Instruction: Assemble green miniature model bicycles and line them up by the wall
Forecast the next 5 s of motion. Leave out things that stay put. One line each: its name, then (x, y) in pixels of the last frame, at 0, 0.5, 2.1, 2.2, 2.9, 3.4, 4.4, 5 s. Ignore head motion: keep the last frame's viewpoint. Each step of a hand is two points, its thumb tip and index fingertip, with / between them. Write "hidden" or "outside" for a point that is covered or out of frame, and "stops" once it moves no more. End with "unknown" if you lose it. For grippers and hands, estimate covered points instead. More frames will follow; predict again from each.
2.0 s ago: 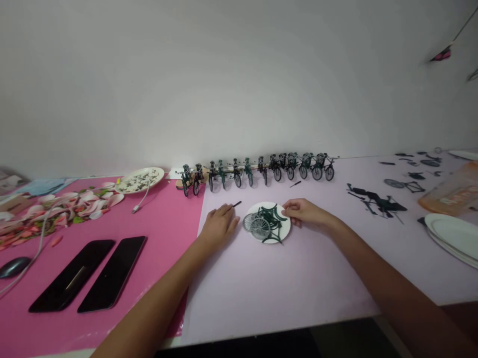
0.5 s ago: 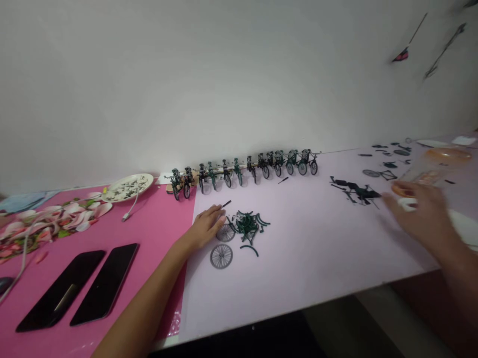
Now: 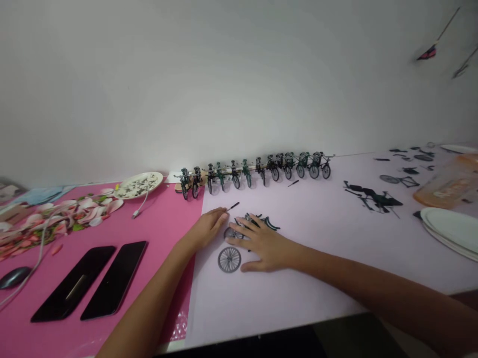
miniature spoked wheel: (229, 260) (230, 259) (237, 231) stops
miniature spoked wheel: (233, 235) (238, 213) (238, 213) (238, 213) (238, 213) (238, 213) hidden (239, 214)
left hand: (228, 213)/(231, 213) (228, 258)/(230, 212) unknown
right hand: (239, 275)/(224, 241) (255, 219)/(249, 203) (252, 225)/(248, 212) (252, 225)/(248, 213) (252, 225)/(248, 213) (252, 225)/(249, 212) (255, 239)/(248, 214) (258, 208)/(253, 205)

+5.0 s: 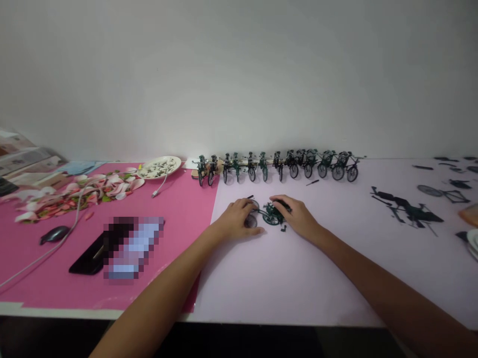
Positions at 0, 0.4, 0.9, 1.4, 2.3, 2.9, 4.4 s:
miniature spoked wheel: (250, 221) (248, 220) (246, 219) (243, 219) (244, 217) (250, 205) (262, 213)
green miniature bicycle frame: (274, 214) (280, 215) (284, 219) (285, 224) (292, 215) (297, 213) (297, 213)
curved green mudguard: (275, 244) (275, 244) (275, 244) (275, 244) (275, 244) (264, 225) (267, 208)
left hand: (264, 233)/(260, 210) (258, 225)/(259, 211) (256, 223)/(259, 210) (250, 234)/(244, 209) (247, 231)/(247, 213) (253, 205)/(252, 206) (266, 216)/(268, 205)
right hand: (273, 203)/(268, 199) (289, 188)/(282, 193) (289, 188)/(285, 196) (275, 216)/(274, 202) (285, 201)/(283, 201) (265, 224)/(264, 227) (271, 211)/(271, 209)

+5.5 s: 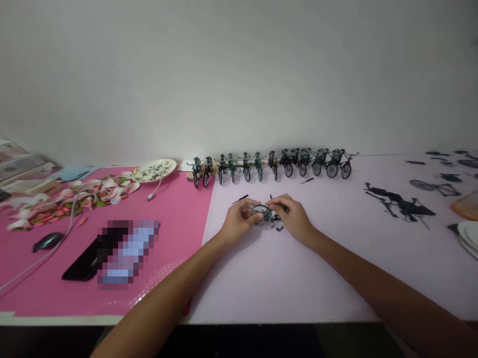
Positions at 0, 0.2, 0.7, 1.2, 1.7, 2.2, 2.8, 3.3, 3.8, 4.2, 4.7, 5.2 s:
miniature spoked wheel: (261, 214) (258, 213) (255, 212) (255, 211) (252, 209) (253, 211) (255, 214) (256, 217) (257, 213) (257, 214) (257, 214) (241, 203)
left hand: (268, 216)/(259, 206) (267, 213)/(256, 206) (262, 210)/(251, 205) (261, 210)/(251, 205) (258, 209)/(253, 202) (262, 211)/(254, 202) (264, 213)/(258, 204) (265, 215)/(261, 208) (262, 213)/(257, 204) (264, 216)/(259, 206) (265, 215)/(257, 203) (249, 200)/(242, 198)
right hand: (271, 204)/(266, 205) (281, 195)/(274, 198) (272, 205)/(268, 206) (271, 206)/(270, 206) (274, 199)/(271, 198) (265, 209)/(266, 209) (264, 210)/(265, 211) (264, 212)/(261, 210) (267, 210)/(258, 205) (267, 213)/(263, 208) (268, 212)/(261, 208) (263, 218)/(260, 206)

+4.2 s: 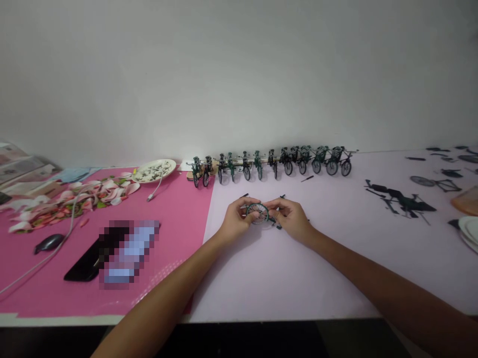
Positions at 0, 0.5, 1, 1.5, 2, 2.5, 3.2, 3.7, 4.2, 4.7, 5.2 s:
miniature spoked wheel: (257, 213) (257, 212) (241, 202) (235, 203) (230, 198) (229, 199) (233, 200) (233, 200) (236, 201) (238, 202) (248, 206)
curved green mudguard: hidden hidden hidden hidden hidden hidden hidden (299, 222) (298, 222) (289, 221) (272, 208)
left hand: (265, 214)/(259, 205) (265, 213)/(258, 201) (249, 198)/(242, 196) (243, 195)/(235, 192) (244, 194)/(236, 192) (241, 198)/(233, 194) (247, 197)/(238, 195) (247, 198)/(239, 196) (250, 199)/(241, 197) (249, 198)/(243, 200) (258, 207)/(251, 199)
right hand: (268, 211)/(263, 207) (268, 210)/(261, 207) (263, 217)/(260, 204) (264, 215)/(265, 214) (270, 204)/(273, 208) (280, 196)/(284, 200) (283, 228)/(289, 228) (287, 207)/(295, 208) (301, 228)/(298, 223) (291, 223)/(291, 225) (273, 210)/(274, 210)

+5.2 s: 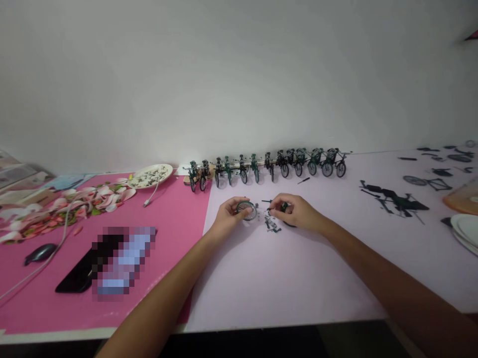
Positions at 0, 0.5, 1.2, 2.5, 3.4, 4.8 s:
miniature spoked wheel: (246, 210) (252, 217) (253, 218) (256, 217) (213, 204) (211, 203)
left hand: (255, 210)/(248, 202) (261, 217)/(253, 208) (259, 219)/(260, 208) (259, 216)/(258, 207) (216, 202)/(217, 192) (242, 214)/(243, 207)
right hand: (270, 213)/(271, 213) (261, 216)/(263, 214) (260, 218)/(263, 216) (264, 217)/(261, 213) (292, 187)/(290, 183) (285, 226)/(290, 230)

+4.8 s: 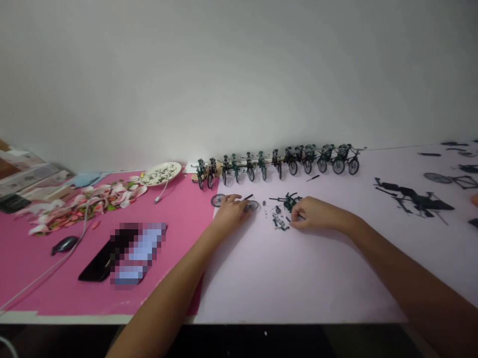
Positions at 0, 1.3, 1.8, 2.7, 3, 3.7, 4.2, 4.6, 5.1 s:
miniature spoked wheel: (251, 206) (266, 209) (266, 214) (263, 209) (266, 210) (262, 209) (259, 207) stops
small dark bicycle rack: hidden hidden hidden hidden hidden hidden (293, 205) (296, 204) (308, 188)
left hand: (249, 212)/(251, 204) (261, 212)/(265, 213) (262, 217)/(269, 203) (266, 212)/(264, 199) (268, 213)/(267, 200) (266, 213)/(261, 199) (262, 210)/(255, 193) (260, 209)/(258, 197) (260, 210)/(258, 199)
right hand: (293, 224)/(298, 229) (275, 209)/(276, 212) (274, 210)/(275, 212) (273, 214)/(273, 218) (273, 219)/(278, 223) (288, 199)/(281, 197) (284, 208)/(283, 201) (289, 206)/(285, 204) (300, 188)/(296, 190)

